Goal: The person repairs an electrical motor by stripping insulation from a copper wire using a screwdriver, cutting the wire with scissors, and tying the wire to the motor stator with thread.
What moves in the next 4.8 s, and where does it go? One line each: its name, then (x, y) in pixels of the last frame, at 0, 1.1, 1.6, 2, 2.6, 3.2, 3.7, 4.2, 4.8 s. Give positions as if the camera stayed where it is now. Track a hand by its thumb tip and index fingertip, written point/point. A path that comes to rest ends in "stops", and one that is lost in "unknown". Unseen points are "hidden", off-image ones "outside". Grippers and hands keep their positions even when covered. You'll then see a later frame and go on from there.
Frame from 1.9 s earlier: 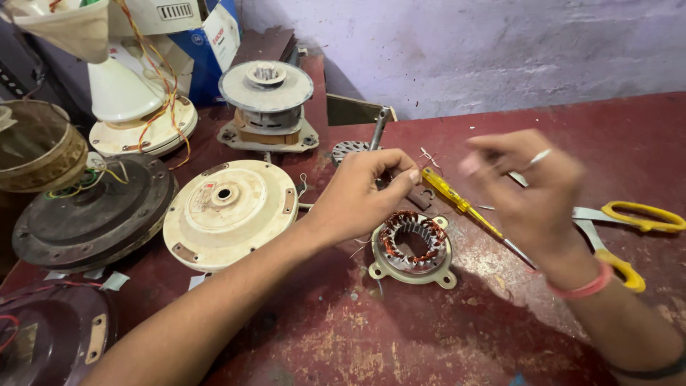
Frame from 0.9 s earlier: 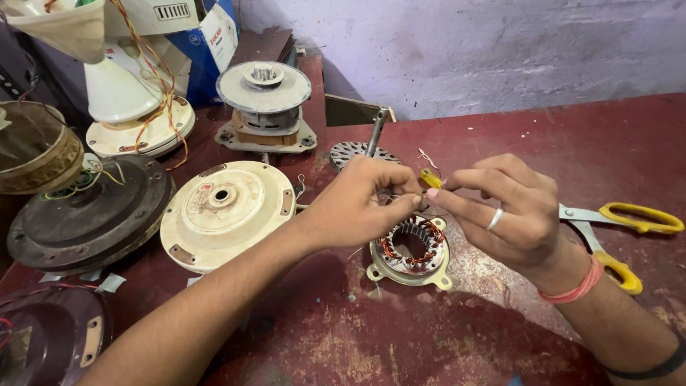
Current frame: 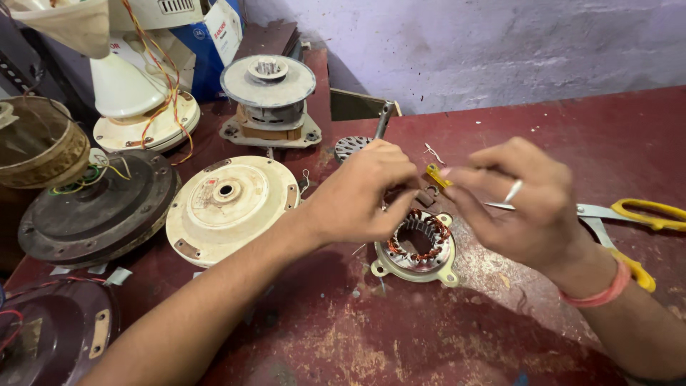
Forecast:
white thread: hidden hidden hidden (404, 188) (409, 191) (404, 105) (435, 158) stops
thin copper wire piece: (427, 183) (425, 196) (431, 185) (435, 177) (422, 150) (409, 124) (419, 127) (417, 136) (424, 132)
left hand: (411, 199)/(412, 192) (415, 203)/(416, 197) (411, 212)/(419, 204) (432, 190)/(424, 195) (437, 193)/(436, 203) (404, 142)/(417, 145) (418, 149)/(433, 150) (416, 147)/(430, 150) (418, 150)/(428, 151)
right hand: (453, 191)/(452, 176) (438, 198)/(433, 188) (438, 195)/(445, 203) (455, 195)/(443, 169) (453, 185)/(449, 182) (420, 199)/(428, 185) (421, 171)/(413, 163) (432, 171)/(423, 167) (435, 178)/(431, 160)

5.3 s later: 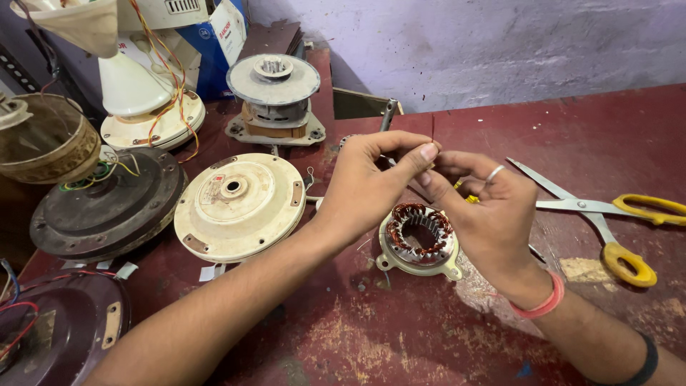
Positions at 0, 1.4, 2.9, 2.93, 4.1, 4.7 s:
left hand: (431, 151)/(437, 151) (425, 157)/(424, 183) (432, 172)/(437, 179) (433, 171)/(437, 178) (432, 173)/(431, 167) (428, 180)/(430, 163)
right hand: (429, 176)/(429, 157) (429, 199)/(424, 187) (440, 187)/(437, 172) (440, 187)/(437, 173) (437, 177)/(438, 173) (436, 177)/(436, 175)

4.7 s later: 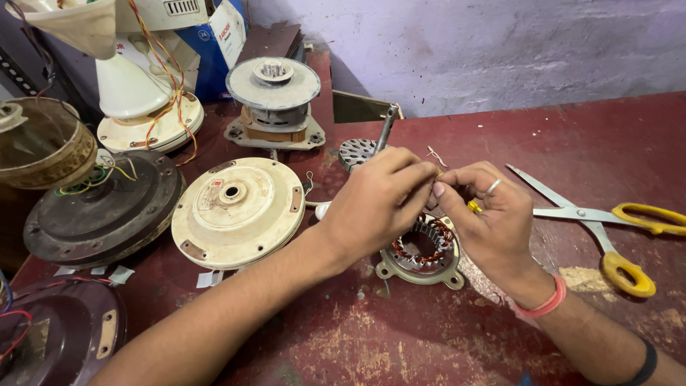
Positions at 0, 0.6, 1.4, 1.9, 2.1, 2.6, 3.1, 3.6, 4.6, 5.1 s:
left hand: (431, 189)/(434, 172) (426, 171)/(430, 180) (419, 178)/(417, 184) (423, 177)/(417, 186) (432, 177)/(436, 186) (435, 186)/(438, 183) (426, 179)/(429, 179) (428, 181)/(432, 176) (429, 179)/(444, 178) (437, 187)/(442, 185)
right hand: (439, 185)/(439, 182) (438, 183)/(438, 177) (465, 171)/(464, 172) (460, 177)/(463, 178) (438, 195)/(442, 195) (444, 181)/(443, 171) (444, 188)/(442, 163) (439, 191)/(438, 168) (436, 184)/(441, 172) (447, 184)/(441, 169)

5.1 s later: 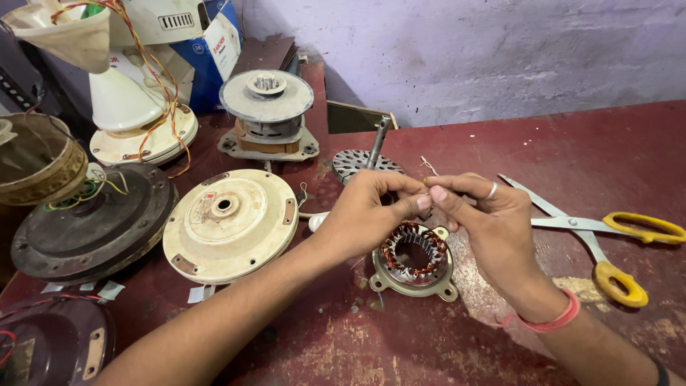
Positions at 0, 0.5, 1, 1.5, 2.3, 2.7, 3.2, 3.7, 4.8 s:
white thread: (424, 187) (425, 186) (425, 188) (425, 189) (421, 185) (412, 191) (413, 189) (412, 195) (415, 210)
left hand: (429, 199)/(434, 197) (420, 193)/(424, 194) (415, 190)/(416, 179) (418, 187)/(421, 193) (398, 180)/(400, 187) (407, 177)/(410, 182) (400, 179)/(407, 188) (402, 176)/(407, 183) (412, 193)/(407, 181)
right hand: (439, 196)/(433, 181) (435, 198)/(431, 192) (428, 197)/(425, 195) (433, 193)/(436, 181) (452, 182)/(453, 182) (446, 199)/(443, 175) (430, 208)/(431, 181) (422, 213)/(424, 194) (421, 211)/(425, 205)

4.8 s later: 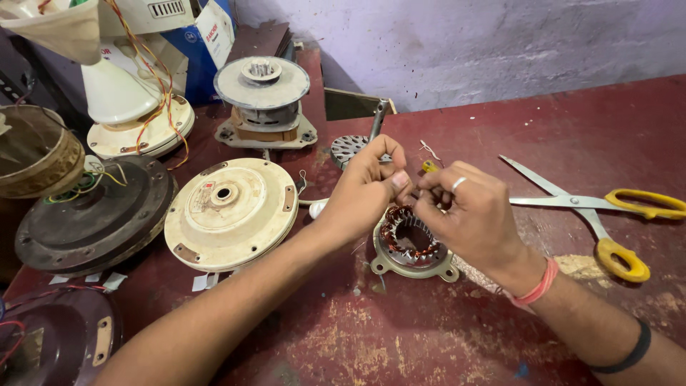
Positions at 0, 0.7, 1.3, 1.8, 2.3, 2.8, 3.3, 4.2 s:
yellow-handled scissors: (581, 203) (581, 203) (581, 203) (573, 207) (551, 195) (551, 203) (536, 162) (514, 154)
white thread: (413, 193) (432, 176) (398, 131) (377, 124) (384, 127) (377, 121) (381, 129) (382, 125)
left hand: (410, 176)/(404, 164) (428, 180)/(429, 184) (395, 140)/(403, 148) (371, 123)/(381, 122) (374, 127)/(386, 118) (370, 123)/(386, 112) (370, 124)/(382, 115) (372, 125)/(381, 108)
right hand: (419, 195)/(423, 188) (435, 174)/(439, 166) (593, 194)/(598, 171) (595, 234)/(595, 186) (605, 237)/(578, 181) (616, 245)/(574, 193) (559, 164)/(580, 152) (547, 170)/(537, 143)

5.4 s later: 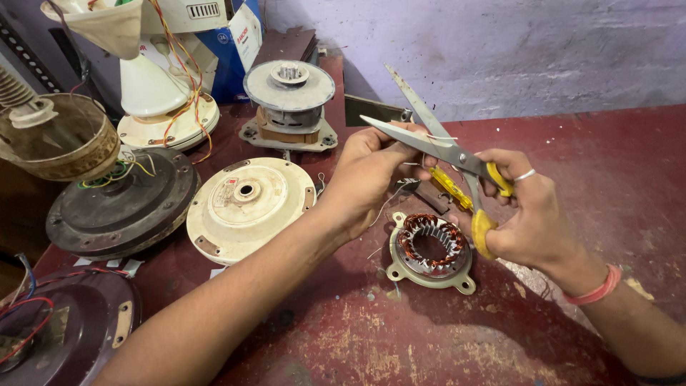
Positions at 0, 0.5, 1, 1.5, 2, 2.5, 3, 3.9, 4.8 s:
white thread: (434, 137) (432, 164) (410, 162) (444, 131) (443, 125) (446, 133) (435, 143) (445, 142) (443, 138)
left hand: (420, 137)/(430, 141) (426, 140)/(441, 154) (405, 121)/(419, 129) (422, 140)/(438, 139) (423, 141)/(439, 147) stops
right hand: (455, 220)/(477, 161) (456, 216)/(476, 165) (454, 217)/(482, 161) (458, 213)/(485, 162) (461, 210)/(478, 169) stops

